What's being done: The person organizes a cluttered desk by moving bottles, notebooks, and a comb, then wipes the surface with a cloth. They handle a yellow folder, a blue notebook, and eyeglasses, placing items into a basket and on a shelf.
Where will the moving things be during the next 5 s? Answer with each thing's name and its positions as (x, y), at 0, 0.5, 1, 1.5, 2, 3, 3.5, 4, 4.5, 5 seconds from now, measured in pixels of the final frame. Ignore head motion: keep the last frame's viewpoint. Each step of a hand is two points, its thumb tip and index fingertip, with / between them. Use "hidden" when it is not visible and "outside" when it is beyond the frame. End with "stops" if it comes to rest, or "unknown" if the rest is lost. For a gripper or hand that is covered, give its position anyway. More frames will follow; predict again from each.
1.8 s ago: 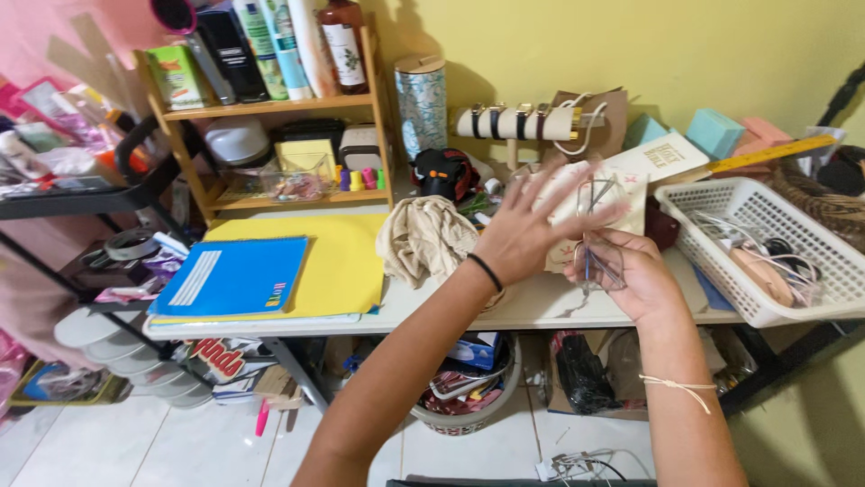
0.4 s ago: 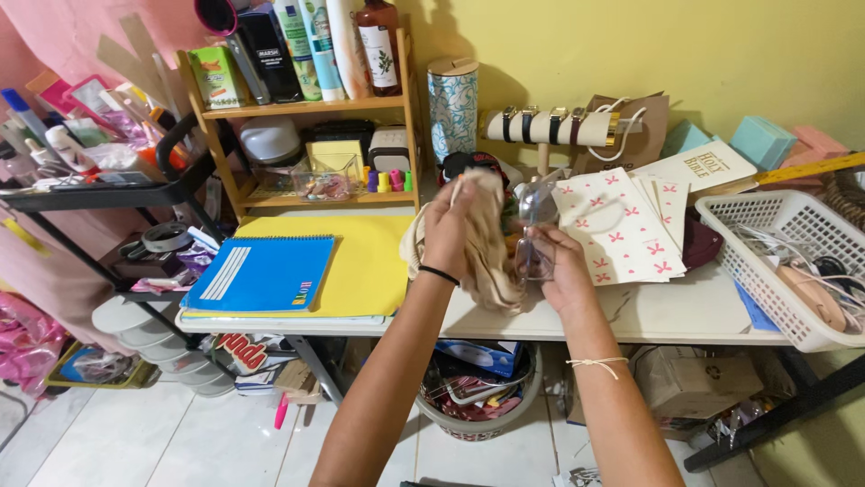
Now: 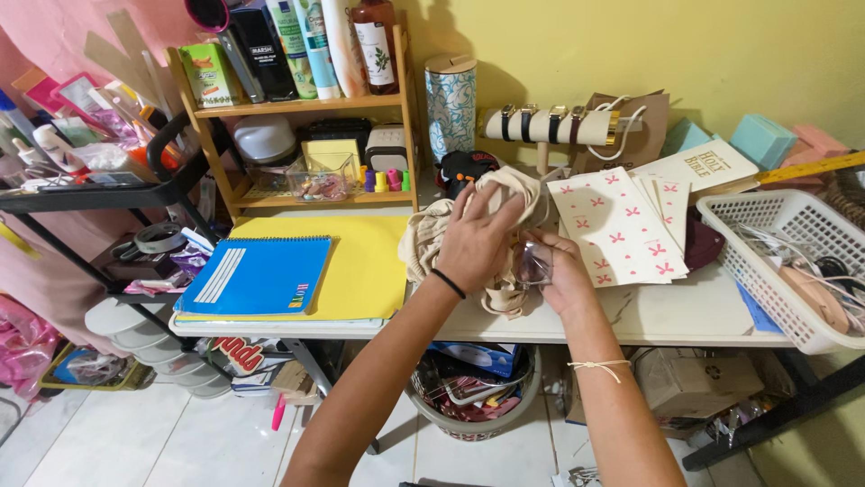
clear-framed eyeglasses: (535, 252) (531, 240) (526, 229) (542, 231) (546, 249) (544, 218) (509, 210) (546, 210) (495, 246) (515, 215)
beige cloth: (466, 237) (464, 239) (459, 243) (457, 244) (458, 244) (468, 256) (474, 254) (477, 248) (471, 255) (454, 248)
left hand: (505, 233)/(525, 200) (522, 245)/(542, 222) (498, 227)/(498, 191) (515, 240)/(512, 209) (523, 250)/(529, 215) (507, 235)/(512, 222) (497, 229)/(492, 217) (447, 215)/(462, 189) (469, 220)/(477, 214) (512, 247)/(518, 242)
right hand: (533, 245)/(525, 234) (534, 240)/(526, 235) (530, 238)/(523, 232) (535, 243)/(526, 231) (544, 235)/(536, 225) (542, 233)/(532, 224) (526, 236)/(529, 214) (527, 233)/(538, 216) (492, 254)/(504, 238) (516, 235)/(521, 234)

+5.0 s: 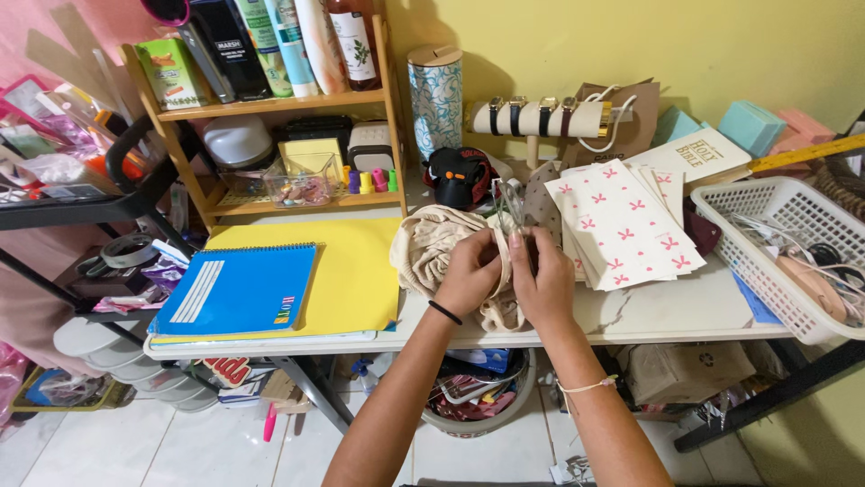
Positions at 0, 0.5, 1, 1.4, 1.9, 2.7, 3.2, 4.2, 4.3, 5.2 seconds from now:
clear-framed eyeglasses: (511, 216) (501, 213) (515, 201) (522, 204) (508, 201) (514, 213) (512, 214) (516, 214) (538, 220) (336, 277)
beige cloth: (449, 254) (462, 263) (453, 260) (468, 262) (464, 262) (469, 265) (471, 264) (469, 270) stops
left hand: (508, 250)/(514, 244) (477, 232)/(488, 226) (494, 239)/(503, 229) (468, 221)/(488, 212) (472, 216)/(500, 220) (459, 216)/(467, 210) (464, 241)/(468, 206) (480, 236)/(477, 218) (482, 236)/(479, 218) (267, 284)/(274, 279)
right hand: (513, 238)/(517, 236) (487, 266)/(501, 236) (495, 263)/(517, 215) (495, 259)/(524, 211) (498, 264)/(524, 211) (493, 259)/(520, 221) (495, 261)/(521, 225) (502, 256)/(524, 222) (514, 247)/(548, 216) (314, 319)/(352, 287)

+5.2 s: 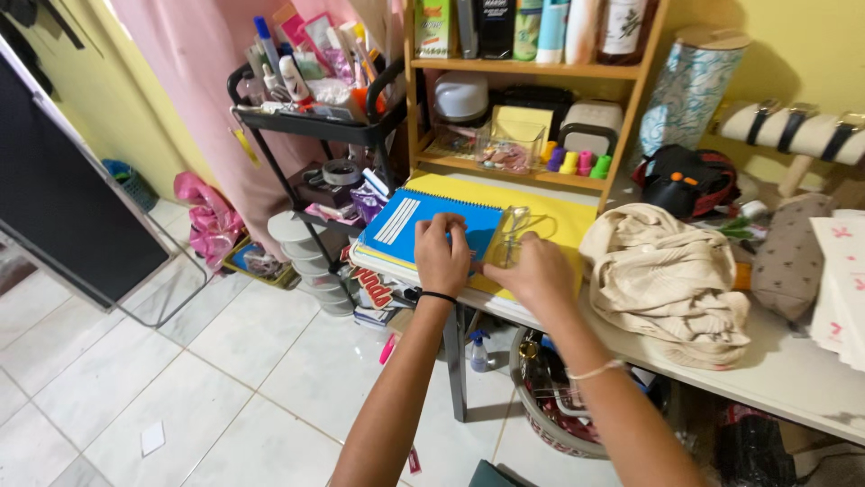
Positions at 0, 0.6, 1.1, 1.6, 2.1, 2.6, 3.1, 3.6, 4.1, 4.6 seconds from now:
beige cloth: (665, 281) (665, 281) (665, 281) (665, 281) (662, 261) (663, 259) (653, 257) (709, 242) (712, 231) (655, 255)
white paper bag with pink bows: (846, 277) (846, 277) (846, 277) (846, 277) (862, 279) (849, 278) (848, 279) (842, 278) (826, 254) (784, 251)
left hand: (455, 224)/(460, 221) (461, 228)/(465, 227) (452, 222)/(455, 219) (713, 241)/(689, 202) (784, 154)/(764, 158) (757, 205)/(750, 184) (738, 201)/(745, 186) (833, 246)/(854, 204) (856, 250)/(851, 190) (795, 243)/(787, 224)
right hand: (483, 269)/(525, 251) (503, 283)/(516, 248) (572, 258)/(580, 230) outside outside outside outside outside/(831, 244) outside outside

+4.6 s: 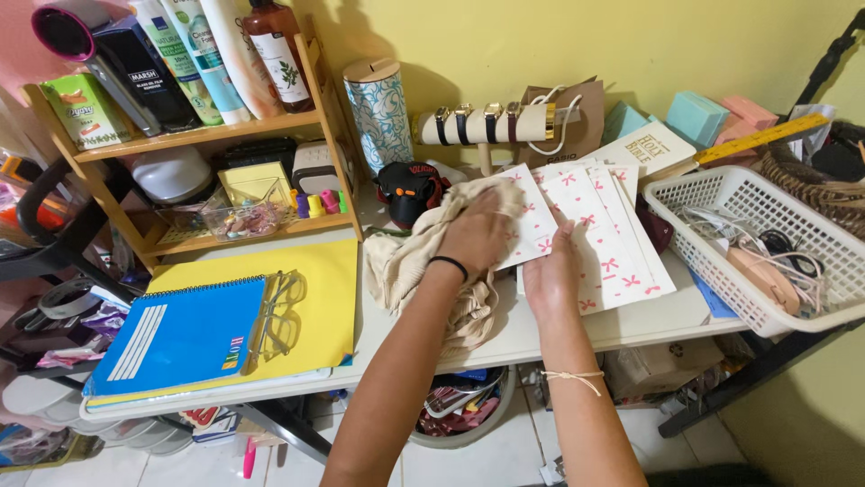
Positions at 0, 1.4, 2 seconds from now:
beige cloth: (426, 264) (435, 292) (431, 250)
white paper bag with pink bows: (519, 216) (500, 222) (527, 229)
left hand: (506, 218)/(500, 202) (429, 183)/(431, 202) (538, 233)/(538, 201)
right hand: (572, 223)/(548, 205) (540, 217)/(530, 209) (563, 222)/(538, 210)

